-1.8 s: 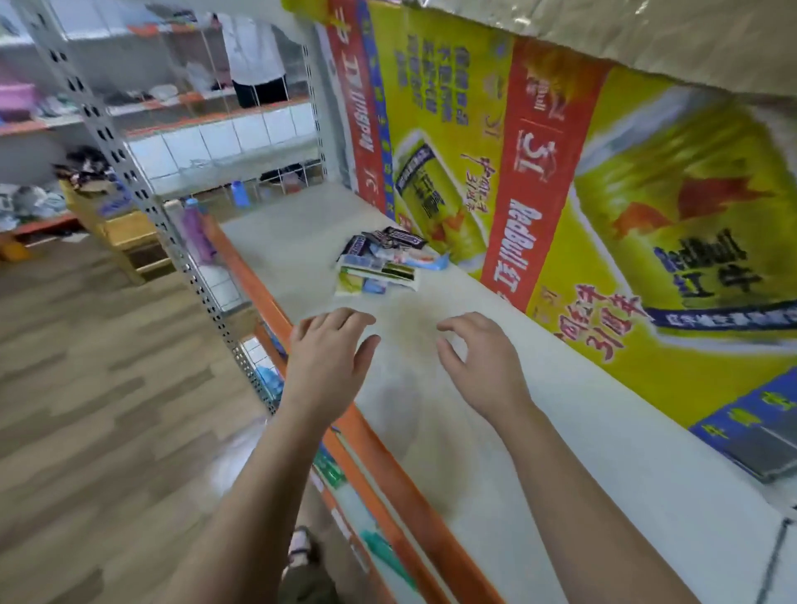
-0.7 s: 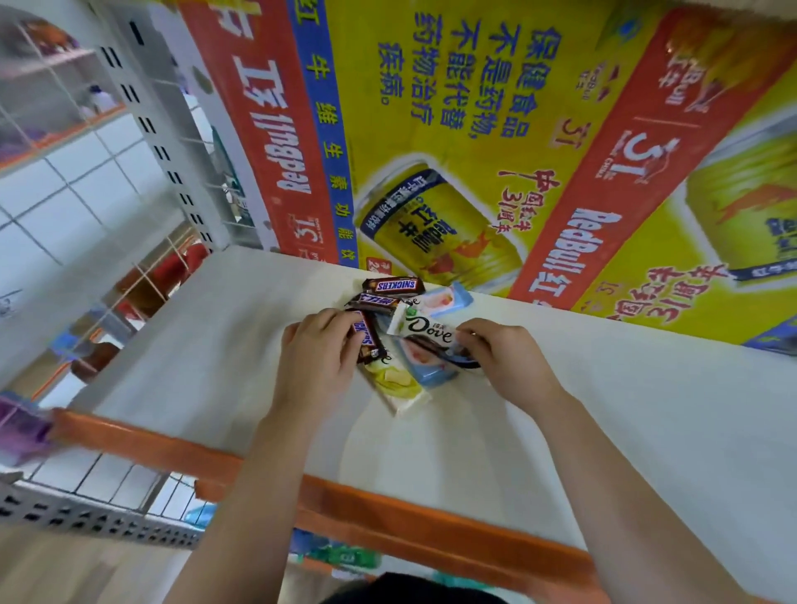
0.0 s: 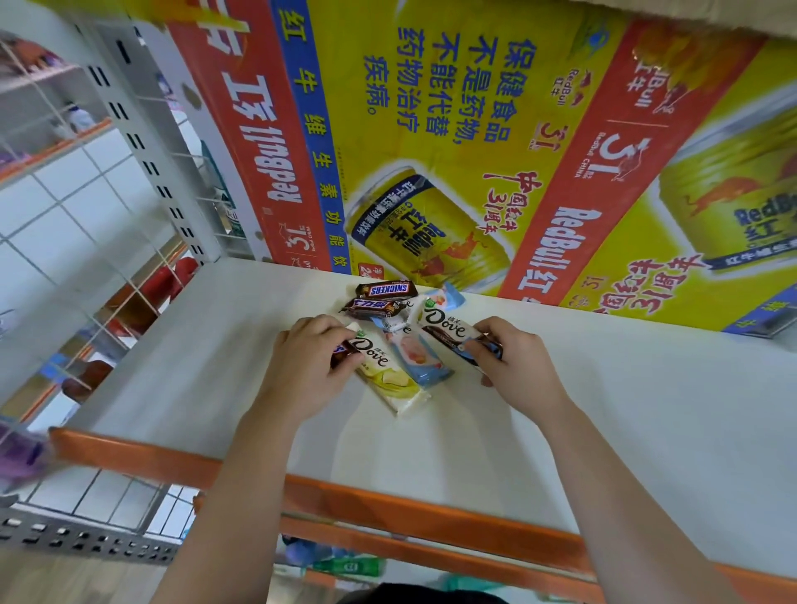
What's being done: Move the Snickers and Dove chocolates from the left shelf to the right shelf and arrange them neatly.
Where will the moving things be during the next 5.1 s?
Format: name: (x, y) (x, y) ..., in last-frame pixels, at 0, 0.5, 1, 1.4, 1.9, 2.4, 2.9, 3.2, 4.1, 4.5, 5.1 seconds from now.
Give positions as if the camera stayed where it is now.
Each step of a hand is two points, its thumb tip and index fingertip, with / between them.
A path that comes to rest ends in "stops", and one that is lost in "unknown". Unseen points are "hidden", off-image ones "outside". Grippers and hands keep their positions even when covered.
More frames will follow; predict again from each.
white and brown Dove bar: (456, 334) (457, 336) (513, 338) (742, 409) outside outside outside outside outside outside outside
small brown Snickers bar: (375, 308) (382, 306) (405, 309) (590, 342) outside outside outside outside outside outside outside
left hand: (362, 353)/(352, 334) (360, 312)/(370, 288) (400, 323)/(401, 287) (610, 375)/(593, 350) outside outside outside outside outside outside outside
right hand: (471, 338)/(472, 336) (472, 343)/(473, 340) (522, 351)/(523, 351) (724, 421)/(727, 419) outside outside outside outside outside outside outside

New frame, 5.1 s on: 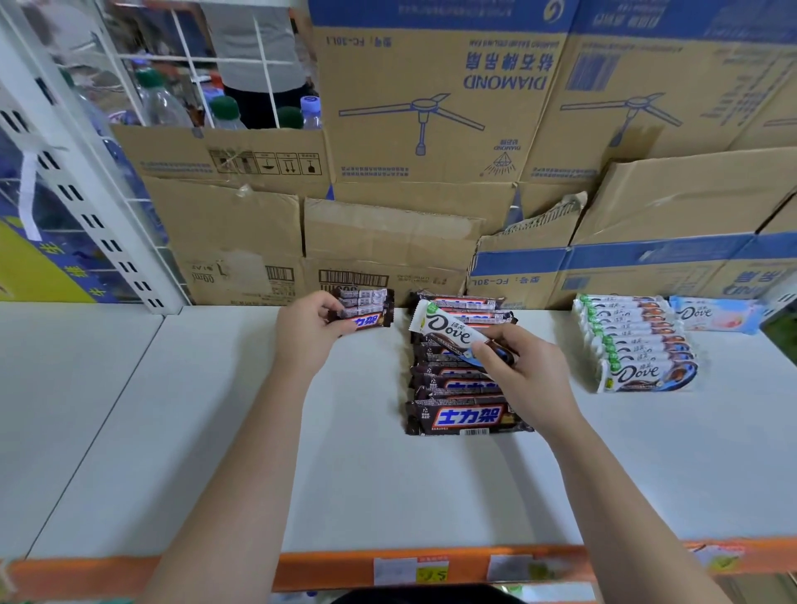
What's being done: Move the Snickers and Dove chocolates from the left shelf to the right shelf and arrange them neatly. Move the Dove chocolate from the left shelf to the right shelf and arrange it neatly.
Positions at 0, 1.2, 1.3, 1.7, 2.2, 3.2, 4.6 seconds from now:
white and brown Dove bar: (456, 333) (648, 372) (666, 385) (659, 392) (643, 378) (655, 386) (655, 386)
left hand: (355, 331)/(345, 319) (582, 360)/(572, 350) (610, 382)/(594, 372) (597, 417)/(584, 402) (595, 416)/(581, 399) (527, 435)/(502, 413) outside
right hand: (478, 340)/(476, 341) (680, 384)/(681, 374) (700, 395)/(701, 382) (708, 412)/(705, 389) (694, 388)/(696, 367) (598, 401)/(598, 404) outside

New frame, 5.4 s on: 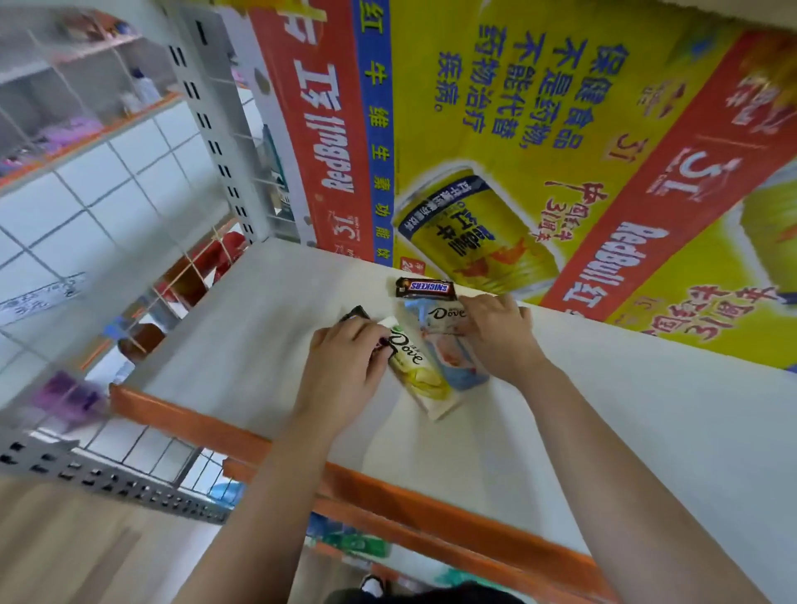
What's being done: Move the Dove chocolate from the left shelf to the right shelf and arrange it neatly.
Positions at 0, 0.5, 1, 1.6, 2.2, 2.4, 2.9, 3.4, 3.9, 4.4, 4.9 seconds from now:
blue and pink Dove bar: (451, 314) (534, 341) (696, 419) outside outside outside outside outside outside outside outside
blue and pink Dove bar: (455, 356) (463, 355) (585, 382) outside outside outside outside outside outside outside outside
left hand: (386, 346)/(385, 340) (424, 334)/(472, 318) (567, 371)/(562, 366) outside outside outside outside outside outside outside outside
right hand: (463, 325)/(464, 294) (542, 361)/(560, 346) (700, 440)/(705, 429) outside outside outside outside outside outside outside outside

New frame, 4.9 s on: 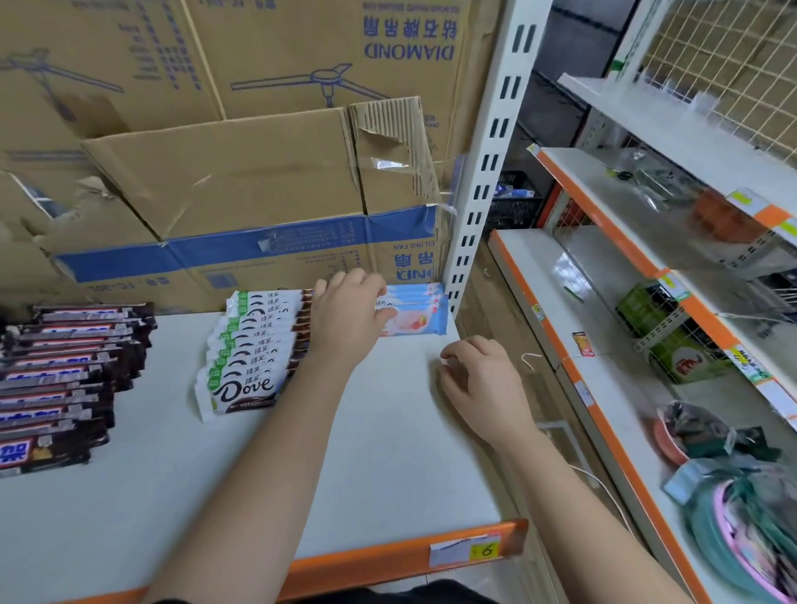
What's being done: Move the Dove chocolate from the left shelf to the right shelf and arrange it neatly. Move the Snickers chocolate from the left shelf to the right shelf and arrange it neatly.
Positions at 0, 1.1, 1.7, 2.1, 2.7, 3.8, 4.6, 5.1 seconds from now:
blue and pink Dove bar: (406, 319) hidden hidden hidden hidden hidden hidden (361, 319)
left hand: (393, 306)/(381, 292) outside unknown
right hand: (448, 369)/(446, 361) outside outside outside outside outside outside outside

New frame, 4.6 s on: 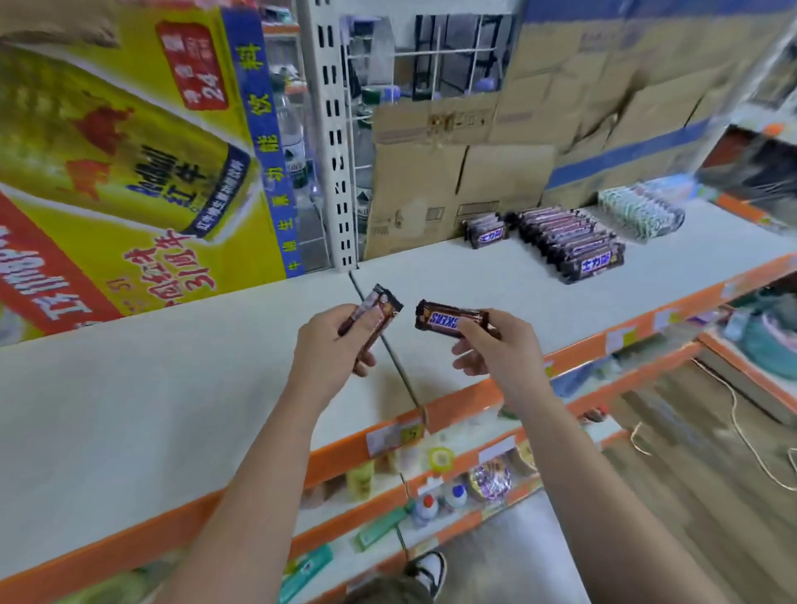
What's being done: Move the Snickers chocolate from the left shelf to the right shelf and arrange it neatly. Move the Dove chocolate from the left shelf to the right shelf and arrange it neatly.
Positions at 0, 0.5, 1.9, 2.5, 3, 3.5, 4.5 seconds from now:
small brown Snickers bar: (372, 316) (458, 265) (467, 262) (479, 257) (501, 245) stops
small brown Snickers bar: (453, 321) (517, 257) (506, 244) (498, 237) (509, 230) (509, 230) hidden
left hand: (373, 309)/(376, 329) (448, 249)/(458, 264) (472, 260)/(471, 258) (478, 258)/(480, 250) (503, 245)/(499, 238) (500, 236)/(494, 232) (298, 342)/(286, 348)
right hand: (466, 322)/(457, 323) (527, 267)/(520, 256) (519, 239)/(491, 235) (506, 233)/(499, 223) (547, 249)/(542, 250) (551, 247)/(545, 250) (357, 320)/(345, 316)

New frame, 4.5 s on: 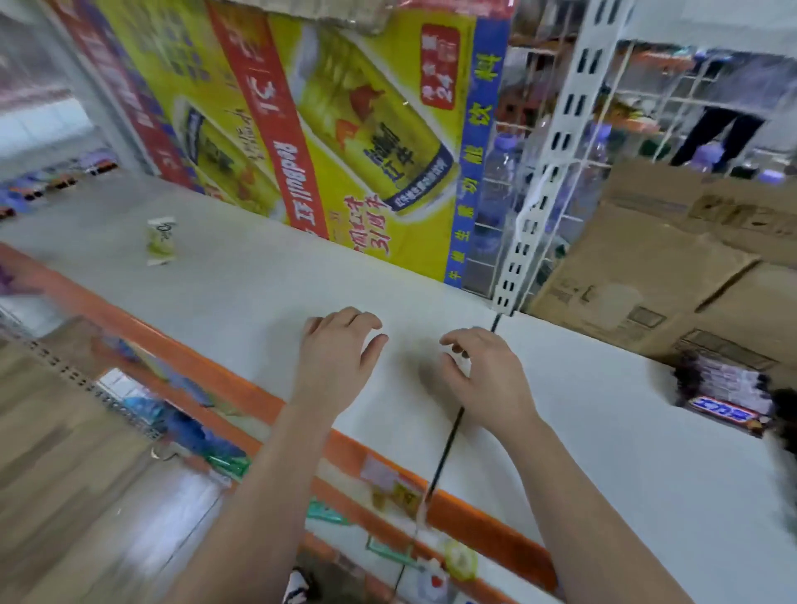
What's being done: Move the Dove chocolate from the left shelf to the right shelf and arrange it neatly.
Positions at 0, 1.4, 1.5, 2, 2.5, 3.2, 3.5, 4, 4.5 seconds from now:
white and yellow Dove bar: (161, 240) (95, 212) (93, 210) (74, 194) (193, 306) outside outside outside outside
left hand: (380, 334)/(376, 332) (160, 243)/(180, 232) (158, 244)/(177, 230) (162, 246)/(160, 238) (285, 345)/(280, 339) outside outside outside outside
right hand: (447, 356)/(441, 345) (195, 265)/(202, 262) (199, 266)/(203, 262) (216, 283)/(218, 275) (311, 363)/(326, 347) outside outside outside outside

